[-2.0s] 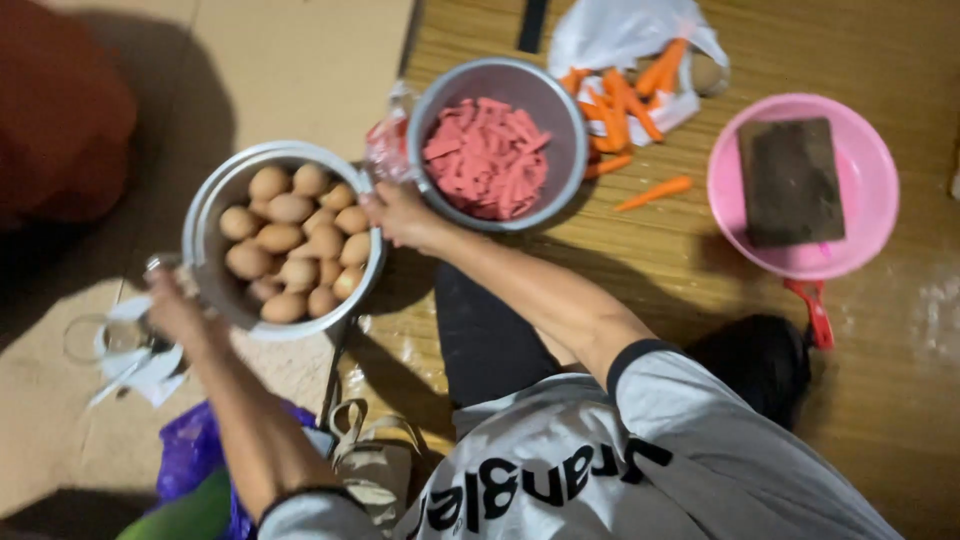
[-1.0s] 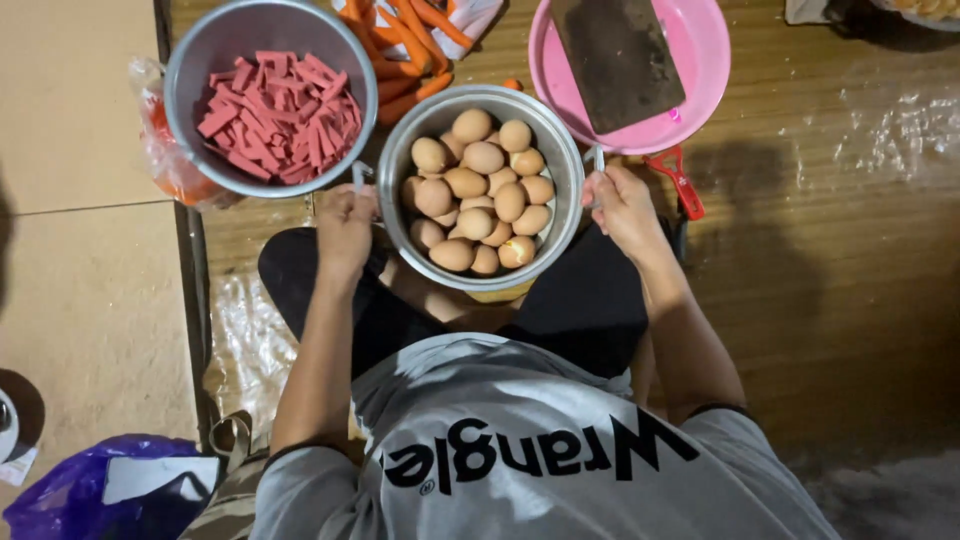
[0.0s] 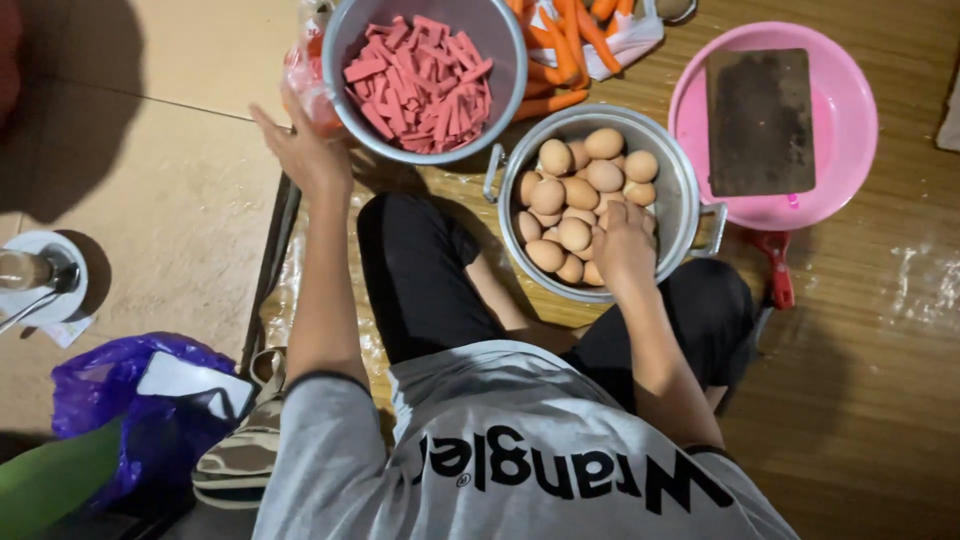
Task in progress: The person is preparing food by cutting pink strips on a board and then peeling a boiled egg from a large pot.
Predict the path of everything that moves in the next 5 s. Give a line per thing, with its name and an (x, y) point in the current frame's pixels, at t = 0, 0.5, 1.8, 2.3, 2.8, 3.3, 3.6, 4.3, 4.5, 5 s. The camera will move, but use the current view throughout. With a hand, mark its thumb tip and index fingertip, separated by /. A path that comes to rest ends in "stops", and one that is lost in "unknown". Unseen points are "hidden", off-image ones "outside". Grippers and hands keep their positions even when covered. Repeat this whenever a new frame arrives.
boiled egg: (614, 218) (631, 204) (614, 197) (618, 194) (614, 192) (613, 194) (614, 196) (613, 196) (613, 194) (617, 187)
clear plastic bag with red wrappers: (310, 83) (324, 150) (351, 165) stops
left hand: (313, 112)/(267, 97) (313, 190)/(316, 194) (629, 234)/(619, 174) (617, 219)/(617, 169) (625, 213)/(622, 170) (617, 215)/(622, 169) (618, 221)/(619, 171) (620, 221)/(621, 171) (623, 217)/(612, 164) (623, 213)/(620, 166)
right hand: (597, 232)/(612, 205) (623, 202)/(644, 185) (632, 176)/(606, 188) (628, 198)/(625, 177) (638, 193)/(640, 184) (611, 201)/(618, 172) (629, 201)/(626, 174) (627, 203)/(626, 175) (647, 193)/(642, 183) (629, 194)/(629, 175)

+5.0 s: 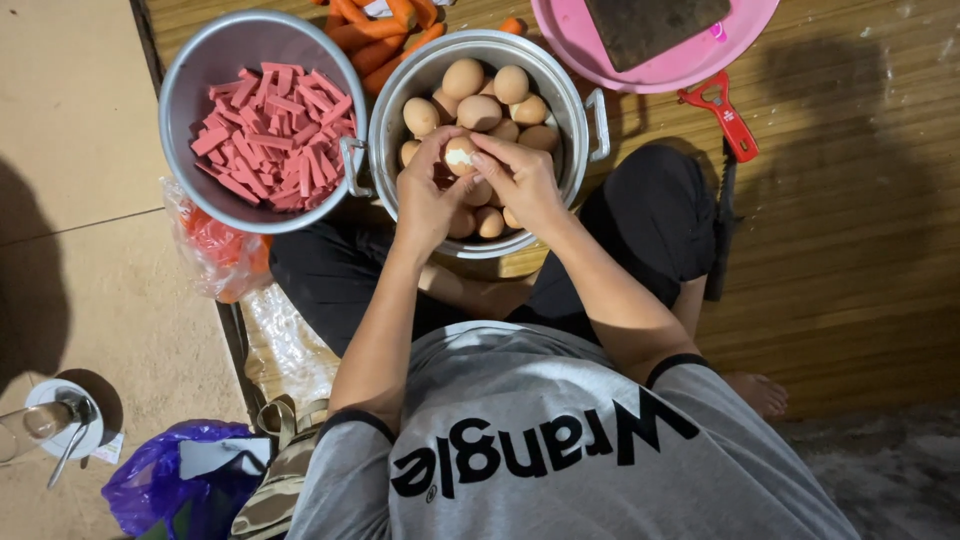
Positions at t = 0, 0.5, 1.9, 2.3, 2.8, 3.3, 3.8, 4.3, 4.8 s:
left hand: (486, 174)/(460, 130) (484, 184)/(458, 137) (487, 196)/(471, 137) (482, 183)/(470, 126) (476, 184)/(457, 129) (474, 184)/(448, 129) (478, 188)/(461, 135) (483, 192)/(461, 136) (486, 192)/(467, 137)
right hand: (475, 157)/(468, 137) (497, 145)/(487, 137) (504, 138)/(503, 128) (474, 157)/(470, 142) (502, 144)/(482, 135) (482, 155)/(471, 137) (473, 165)/(464, 136) (476, 161)/(471, 139) (479, 164)/(474, 143)

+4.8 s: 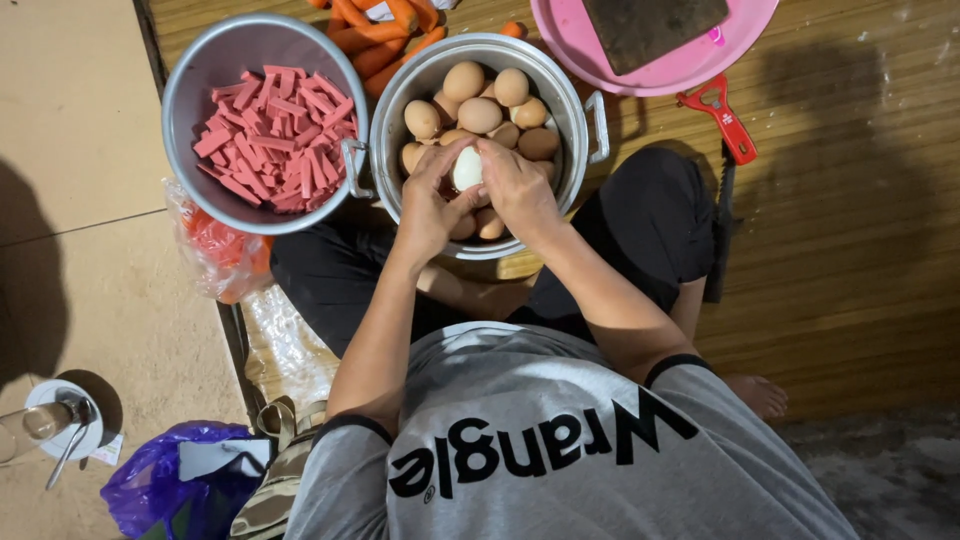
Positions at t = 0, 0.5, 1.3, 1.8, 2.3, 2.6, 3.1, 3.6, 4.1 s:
left hand: (489, 191)/(470, 136) (486, 194)/(472, 142) (480, 193)/(470, 142) (481, 191)/(469, 142) (483, 186)/(464, 140) (485, 185)/(460, 142) (484, 190)/(466, 140) (469, 187)/(456, 138) (471, 189)/(460, 142)
right hand: (482, 162)/(478, 142) (482, 152)/(477, 141) (474, 162)/(470, 151) (474, 160)/(477, 148) (495, 155)/(482, 140) (471, 163)/(471, 137) (497, 146)/(490, 155) (475, 162)/(469, 148) (487, 150)/(485, 142)

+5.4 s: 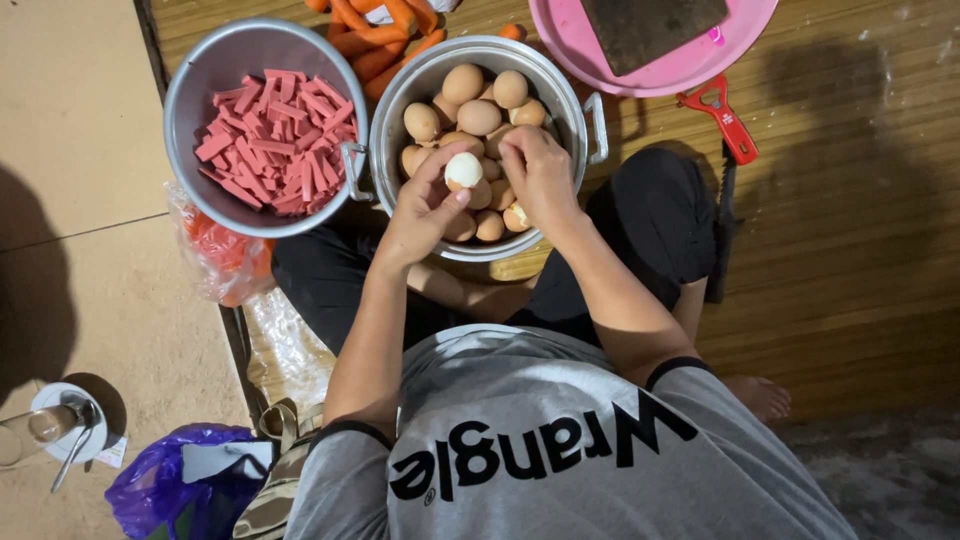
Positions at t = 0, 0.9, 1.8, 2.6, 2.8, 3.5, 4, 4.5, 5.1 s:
boiled egg: (463, 172) (461, 167) (466, 165) (456, 167) (447, 159) (465, 165) (455, 166) stops
left hand: (473, 193)/(468, 142) (480, 182)/(465, 137) (486, 179)/(470, 138) (464, 177)/(448, 140) (448, 167)/(432, 128) (477, 177)/(472, 138) (458, 176)/(447, 132) (475, 181)/(473, 146) (470, 184)/(457, 145)
right hand: (502, 149)/(507, 136) (479, 165)/(470, 136) (479, 165)/(471, 139) (500, 147)/(485, 136) (493, 150)/(488, 150) (484, 159)/(472, 142) (490, 153)/(481, 143) (474, 166)/(467, 156) (484, 155)/(486, 162)

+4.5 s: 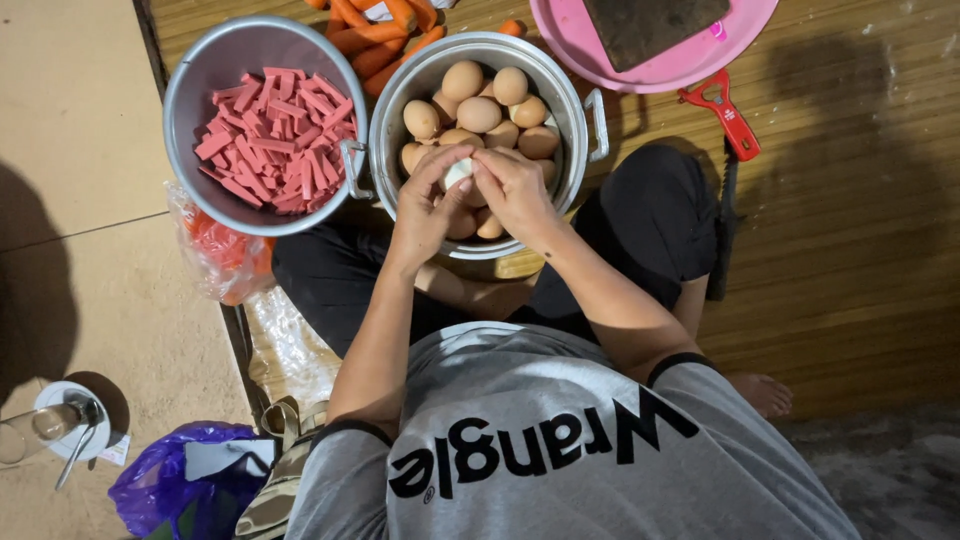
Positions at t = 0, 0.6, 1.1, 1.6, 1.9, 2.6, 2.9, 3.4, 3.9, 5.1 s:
left hand: (474, 181)/(472, 146) (469, 184)/(455, 145) (478, 185)/(472, 152) (476, 186)/(468, 149) (476, 184)/(468, 149) (476, 187)/(469, 152) (455, 181)/(449, 145) (467, 187)/(447, 142) (477, 194)/(461, 154) (471, 191)/(458, 149)
right hand: (473, 166)/(466, 156) (482, 154)/(485, 162) (469, 170)/(467, 179) (475, 172)/(467, 161) (479, 172)/(465, 159) (479, 167)/(469, 158) (488, 157)/(477, 154) (470, 170)/(458, 151) stops

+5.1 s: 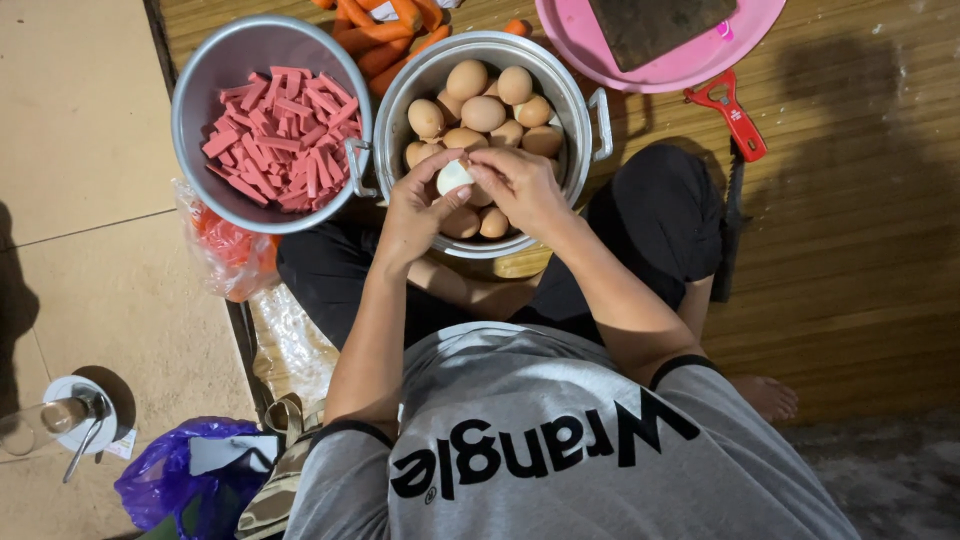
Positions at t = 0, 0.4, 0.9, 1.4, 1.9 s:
left hand: (473, 191)/(461, 150) (478, 201)/(469, 160) (472, 201)/(465, 161) (473, 207)/(469, 168) (463, 188)/(457, 149)
right hand: (477, 166)/(464, 158) (476, 166)/(473, 162) (473, 174)/(471, 172) (478, 168)/(484, 169) (487, 163)/(483, 155)

